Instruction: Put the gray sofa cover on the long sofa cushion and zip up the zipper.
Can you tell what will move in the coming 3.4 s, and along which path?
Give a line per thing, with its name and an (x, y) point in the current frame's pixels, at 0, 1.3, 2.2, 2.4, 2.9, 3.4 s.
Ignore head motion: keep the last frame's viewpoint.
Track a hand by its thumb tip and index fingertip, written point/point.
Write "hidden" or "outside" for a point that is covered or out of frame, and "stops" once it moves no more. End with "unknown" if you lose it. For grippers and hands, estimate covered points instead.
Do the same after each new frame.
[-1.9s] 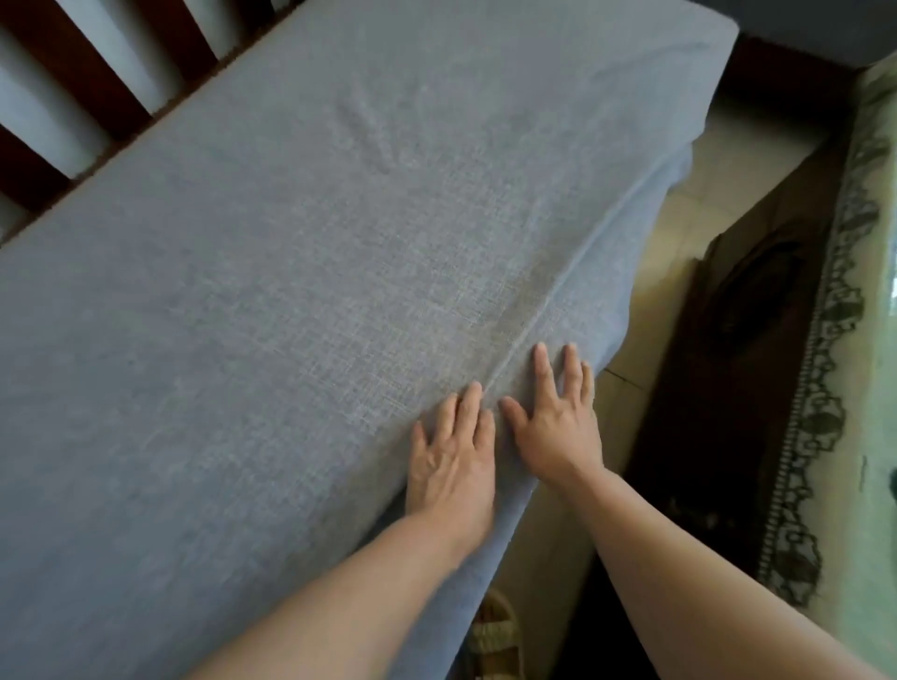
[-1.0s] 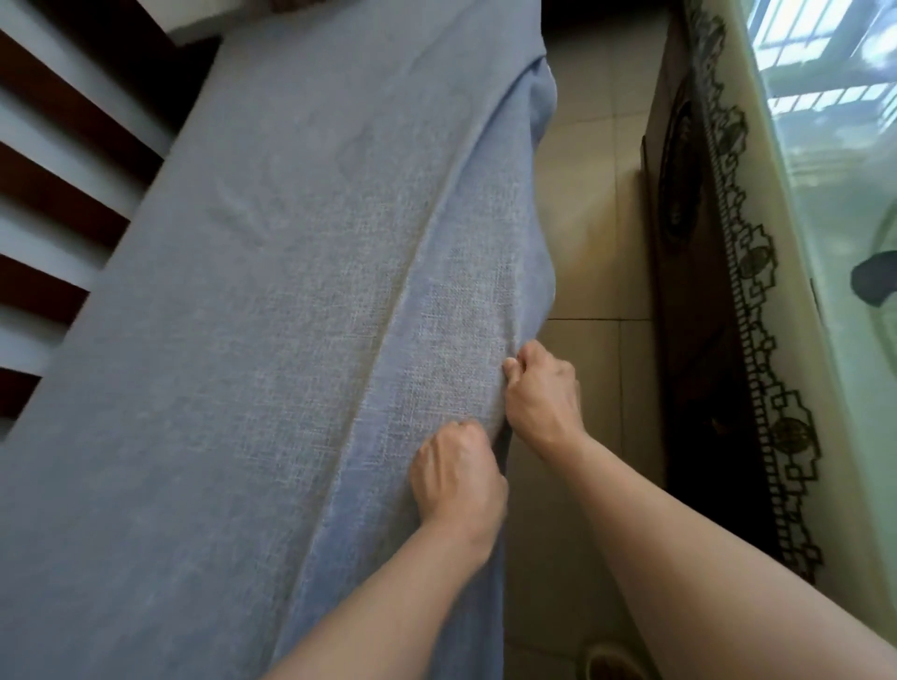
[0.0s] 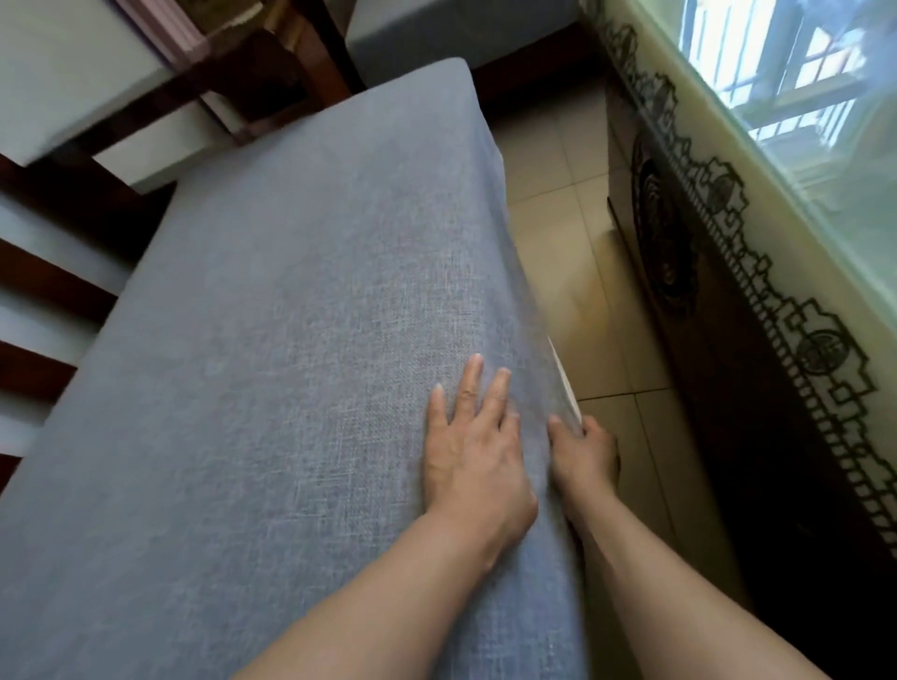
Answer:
gray fabric sofa cushion cover: (308, 421) (243, 673) outside outside outside hidden
left hand: (522, 455)/(515, 381) outside outside outside unknown
right hand: (553, 417)/(552, 434) outside outside outside outside unknown

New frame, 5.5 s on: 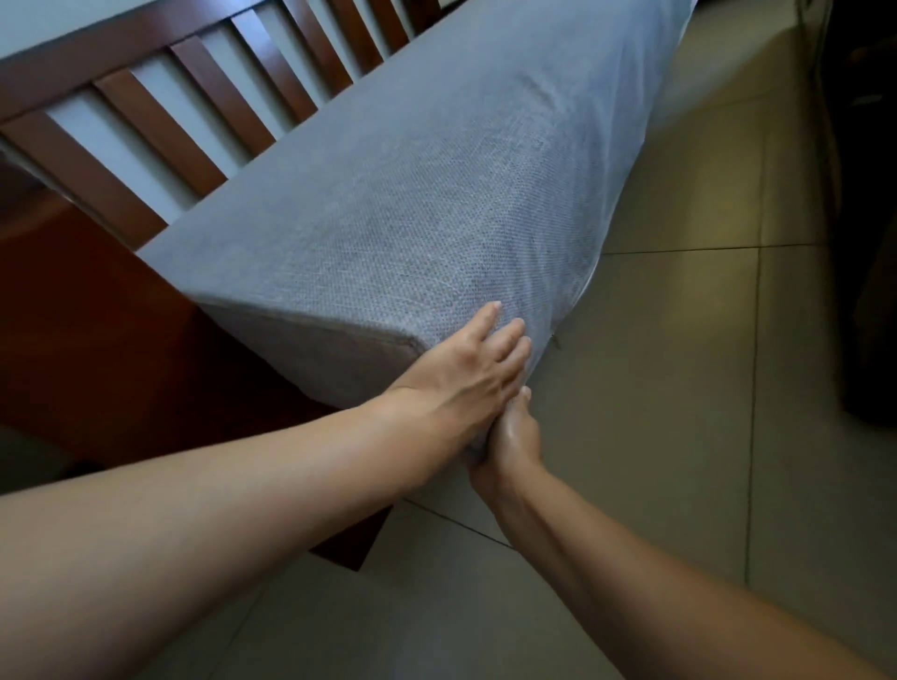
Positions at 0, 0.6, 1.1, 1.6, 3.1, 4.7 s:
gray fabric sofa cushion cover: (455, 161) (468, 168) (465, 171) (469, 173) (510, 102) (491, 89)
small metal zipper pull: (555, 341) (555, 341) (563, 328) (589, 288) (624, 173) (622, 142)
left hand: (508, 391)/(542, 347) (513, 412)/(544, 362) (541, 409)/(540, 384) (546, 385)/(534, 383) (573, 242)/(574, 242) unknown
right hand: (510, 382)/(473, 397) (525, 399)/(507, 400) (541, 346)/(536, 346) (584, 292)/(577, 313) (640, 186)/(632, 197) (610, 193)/(599, 195)

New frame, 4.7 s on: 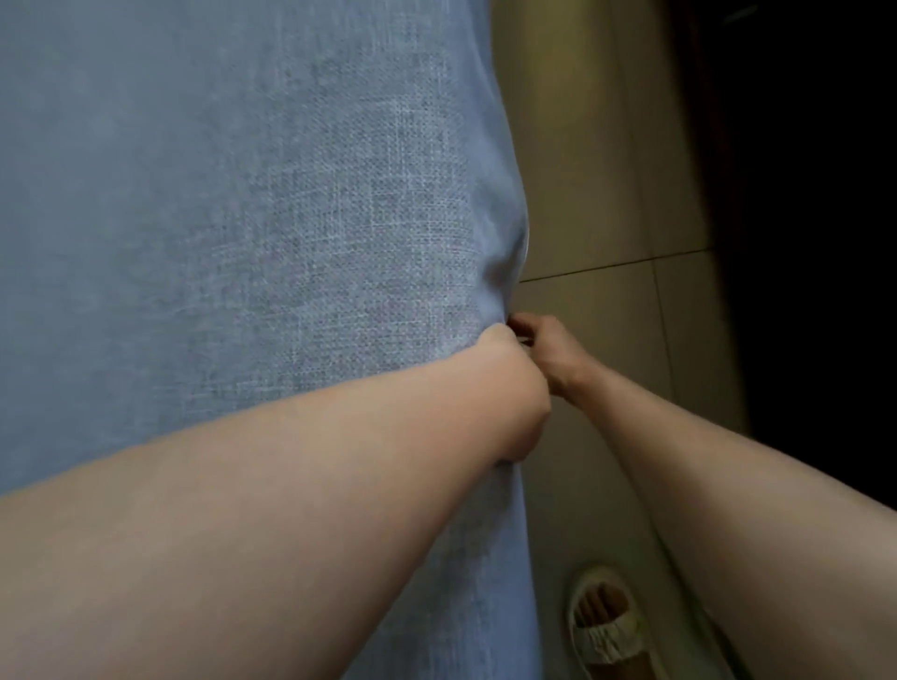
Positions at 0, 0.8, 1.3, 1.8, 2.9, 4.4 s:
gray fabric sofa cushion cover: (252, 224) (288, 150) (275, 43) outside outside outside
small metal zipper pull: (513, 322) (513, 226) (507, 143) (504, 60) outside hidden
right hand: (508, 349)/(494, 348) (517, 221)/(510, 234) (521, 140)/(508, 158) (515, 43)/(514, 63) outside (473, 7)/(441, 8)

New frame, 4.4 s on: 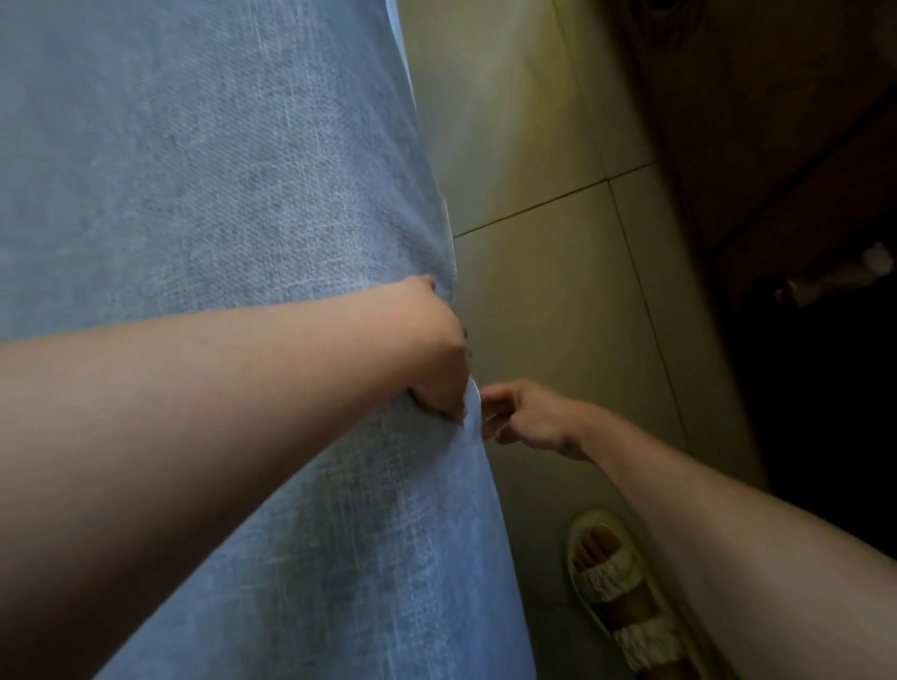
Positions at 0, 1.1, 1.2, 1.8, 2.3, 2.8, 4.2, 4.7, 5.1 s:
gray fabric sofa cushion cover: (210, 252) (183, 228) (179, 216) (203, 185) (203, 159) (196, 129) (193, 23) (188, 29) (137, 28)
small metal zipper pull: hidden (468, 304) (461, 279) (455, 218) (425, 81) (405, 16) outside outside outside
left hand: (470, 405)/(459, 356) (467, 365)/(469, 307) (461, 341)/(464, 287) (422, 245)/(430, 170) (401, 92)/(404, 45) outside outside outside outside
right hand: (505, 430)/(462, 418) (472, 298)/(475, 315) (467, 271)/(470, 290) (475, 218)/(471, 228) (442, 69)/(437, 84) outside/(424, 15) outside outside outside

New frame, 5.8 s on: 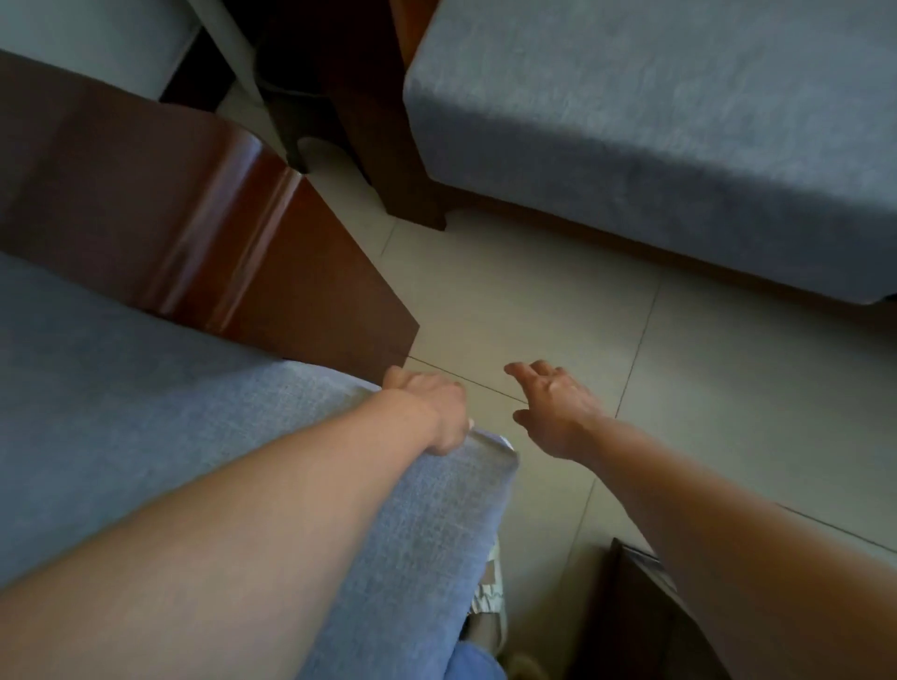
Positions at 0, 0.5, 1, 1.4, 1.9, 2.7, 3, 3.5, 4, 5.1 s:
gray fabric sofa cushion cover: (182, 435) (153, 556) (210, 608) (221, 644) (221, 644) outside (287, 673) (350, 620) (439, 660) outside
small metal zipper pull: (515, 456) (515, 456) (515, 456) (515, 456) (515, 456) (512, 456) (510, 455) (489, 432) hidden hidden
left hand: (472, 407)/(454, 389) (445, 352)/(420, 350) (487, 372)/(455, 379) (577, 438)/(534, 415) (549, 487)/(531, 481) (498, 463)/(505, 459) (495, 461)/(505, 459) (494, 470)/(522, 474) (506, 522)/(489, 567) (448, 565)/(437, 556)
right hand: (512, 406)/(506, 359) (467, 344)/(448, 305) (508, 314)/(466, 291) (541, 379)/(494, 365) (555, 428)/(516, 410) (514, 465)/(521, 461) (509, 456)/(518, 460) (488, 422)/(493, 424) (517, 420)/(486, 409) (512, 501)/(500, 502)

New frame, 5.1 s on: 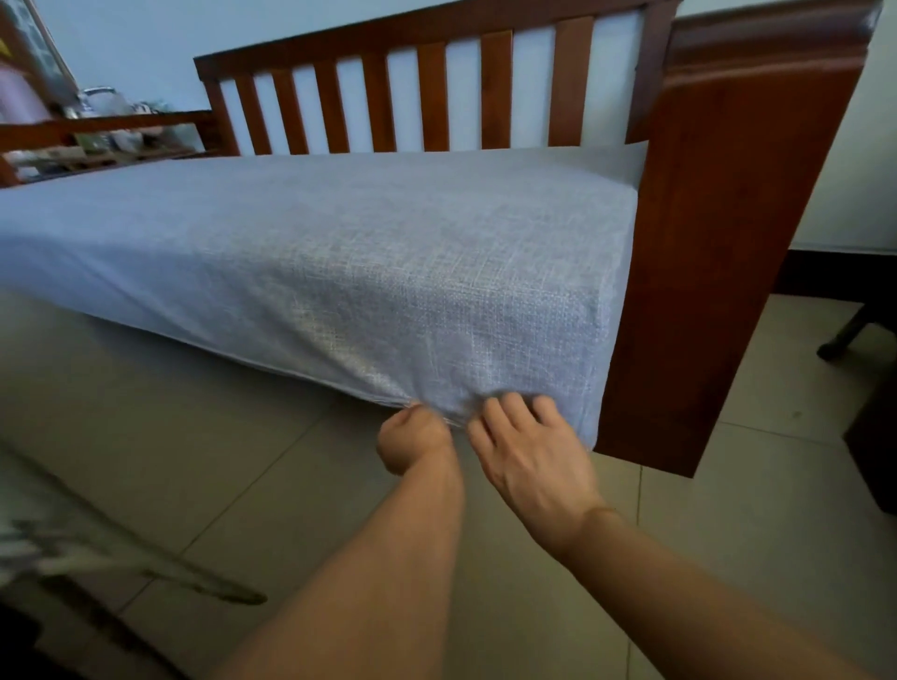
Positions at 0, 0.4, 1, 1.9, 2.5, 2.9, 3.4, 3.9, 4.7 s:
gray fabric sofa cushion cover: (322, 252) (328, 246) (287, 212) (288, 191) (285, 188) (338, 164) outside (353, 60) (384, 90)
left hand: (419, 406)/(427, 404) (420, 423)/(421, 425) (492, 357)/(452, 290) (557, 324)/(552, 271) (498, 253)/(488, 198) (584, 222)/(579, 201) (468, 229)/(443, 211) (486, 202)/(481, 178) (509, 170)/(510, 154)
right hand: (501, 455)/(496, 448) (515, 483)/(512, 482) (557, 308)/(556, 237) (581, 277)/(603, 271) (556, 249)/(551, 211) (656, 266)/(643, 220) (590, 219)/(572, 181) (544, 184)/(580, 161) (557, 162)/(585, 147)

